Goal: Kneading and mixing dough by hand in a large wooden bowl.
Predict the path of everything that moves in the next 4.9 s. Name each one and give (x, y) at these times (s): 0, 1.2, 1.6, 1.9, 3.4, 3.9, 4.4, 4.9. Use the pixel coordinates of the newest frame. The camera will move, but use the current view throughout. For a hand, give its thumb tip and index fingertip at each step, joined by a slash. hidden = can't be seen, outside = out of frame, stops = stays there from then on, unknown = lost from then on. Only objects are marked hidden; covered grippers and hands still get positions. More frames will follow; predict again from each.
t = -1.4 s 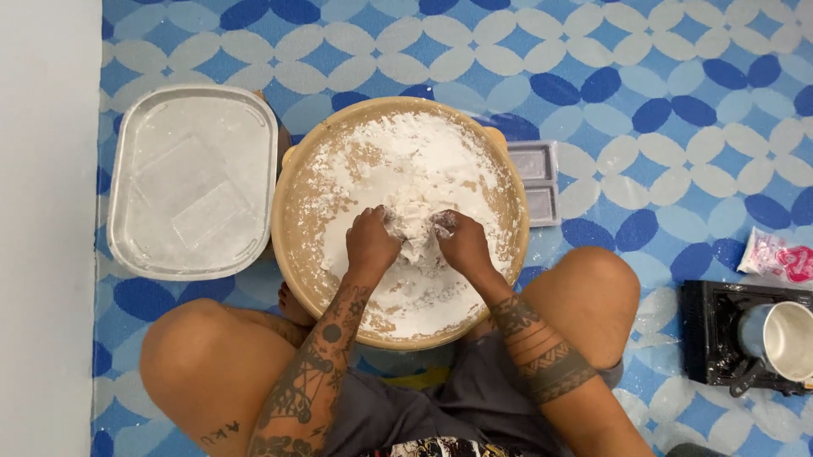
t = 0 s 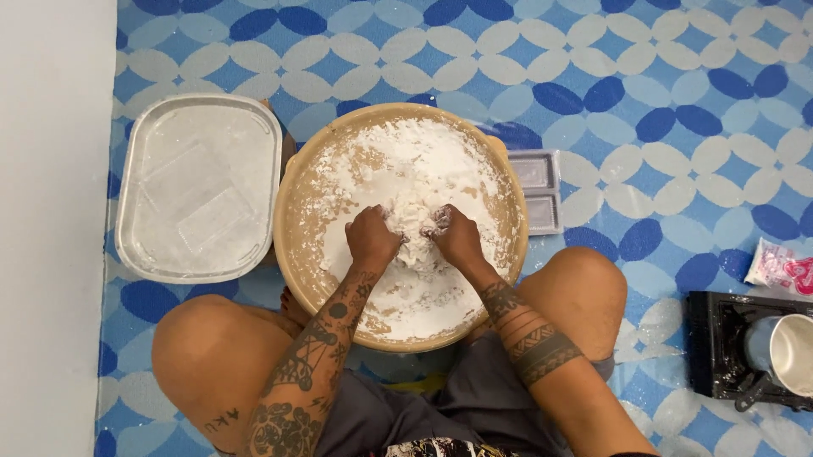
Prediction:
left hand: (391, 236)/(381, 215) (387, 245)/(373, 215) (385, 239)/(386, 230) (385, 234)/(386, 224) (405, 224)/(400, 221) (403, 229)/(393, 215) (404, 237)/(392, 216) (403, 238)/(389, 212)
right hand: (426, 232)/(435, 220) (438, 225)/(435, 216) (448, 190)/(445, 175) (440, 217)/(439, 191) (423, 221)/(430, 210) (430, 220)/(430, 207) (421, 224)/(426, 209) (430, 220)/(425, 203)

